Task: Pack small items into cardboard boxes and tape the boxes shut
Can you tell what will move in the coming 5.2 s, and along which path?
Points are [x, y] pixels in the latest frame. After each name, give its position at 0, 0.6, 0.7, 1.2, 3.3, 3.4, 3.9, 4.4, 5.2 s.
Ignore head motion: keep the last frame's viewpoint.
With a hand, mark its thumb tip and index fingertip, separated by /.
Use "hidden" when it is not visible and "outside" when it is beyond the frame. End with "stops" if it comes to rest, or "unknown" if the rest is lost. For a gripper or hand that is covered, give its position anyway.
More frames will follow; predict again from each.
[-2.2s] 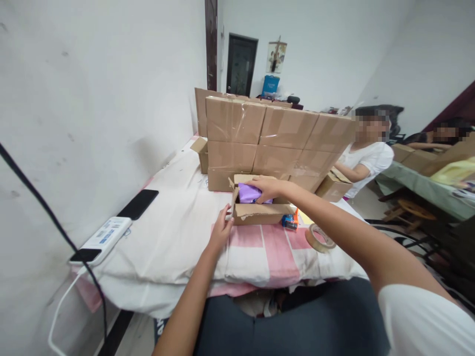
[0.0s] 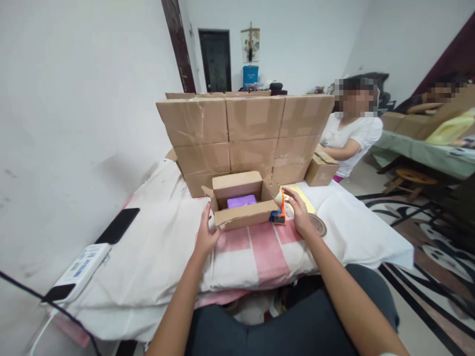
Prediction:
small cardboard box: [242, 204] [243, 224] [242, 224] [244, 226] [240, 220] stops
orange and blue tape dispenser: [278, 210] [278, 210] [278, 210] [278, 210] [303, 226] [303, 228] [305, 233] stops
left hand: [224, 225]/[212, 205] [227, 240]/[213, 212] [224, 237]/[212, 212] [215, 227]/[208, 207] [300, 253]/[304, 243] [299, 254]/[304, 246] [304, 262]/[305, 249] [306, 264]/[310, 252] [308, 265]/[313, 266]
right hand: [291, 198]/[283, 190] [284, 215]/[263, 205] [284, 214]/[263, 205] [273, 206]/[270, 190] [314, 211]/[301, 216] [313, 212]/[303, 218] [316, 213]/[306, 223] [317, 211]/[308, 225] [322, 212]/[314, 227]

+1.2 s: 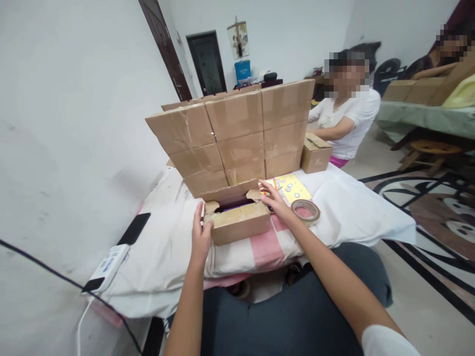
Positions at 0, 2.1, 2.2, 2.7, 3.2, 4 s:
orange and blue tape dispenser: [270, 191] [290, 209] [290, 210] [292, 215] stops
left hand: [210, 219]/[202, 203] [284, 234]/[287, 224] [283, 235]/[287, 227] [289, 241]/[289, 230] [289, 242]/[291, 231] [290, 243]/[293, 243]
right hand: [260, 194]/[258, 180] [295, 194]/[287, 200] [294, 195]/[288, 202] [296, 195]/[291, 206] [296, 193]/[292, 208] [301, 194]/[297, 209]

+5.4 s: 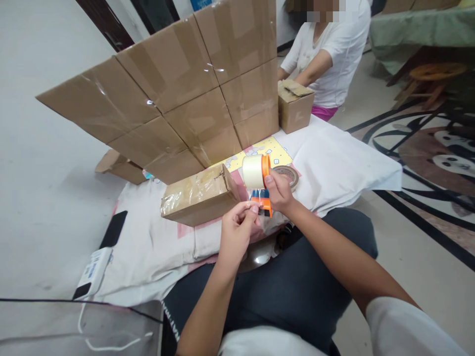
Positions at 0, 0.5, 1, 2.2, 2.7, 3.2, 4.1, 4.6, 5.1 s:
orange and blue tape dispenser: [258, 184] [262, 180] [267, 182] [267, 187] hidden hidden hidden [231, 155] [231, 155]
strip of clear tape: [258, 199] [264, 206] [262, 212] [265, 219] [264, 220] [257, 220] [220, 215] [197, 215] [190, 192]
left hand: [259, 205]/[261, 207] [269, 217]/[270, 217] [267, 220]/[252, 215] [266, 220]/[253, 218] [263, 218]/[252, 216] [253, 213]/[247, 209] [213, 213]/[219, 214] [191, 215]/[190, 207] [195, 203]/[187, 191]
right hand: [265, 175]/[263, 187] [271, 166]/[269, 180] [267, 166]/[275, 178] [277, 153]/[279, 174] unknown

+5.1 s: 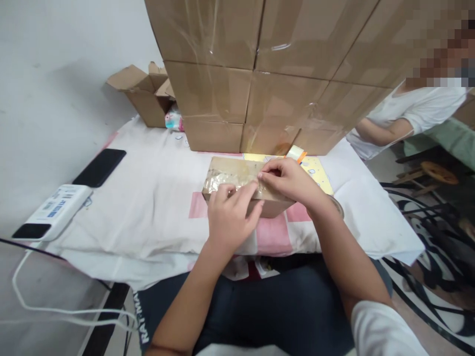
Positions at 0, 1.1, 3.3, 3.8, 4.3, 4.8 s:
small cardboard box: [246, 186] [242, 185] [228, 187] [230, 187] [236, 184] [238, 184]
left hand: [257, 201]/[256, 183] [259, 207]/[263, 185] [235, 207]/[229, 198] [262, 212]/[248, 192] [264, 212]/[258, 202] [267, 213]/[260, 202]
right hand: [259, 175]/[260, 182] [319, 172]/[317, 170] [275, 209]/[276, 211] [269, 207]/[277, 184] [271, 203]/[275, 196] [268, 208]/[271, 195]

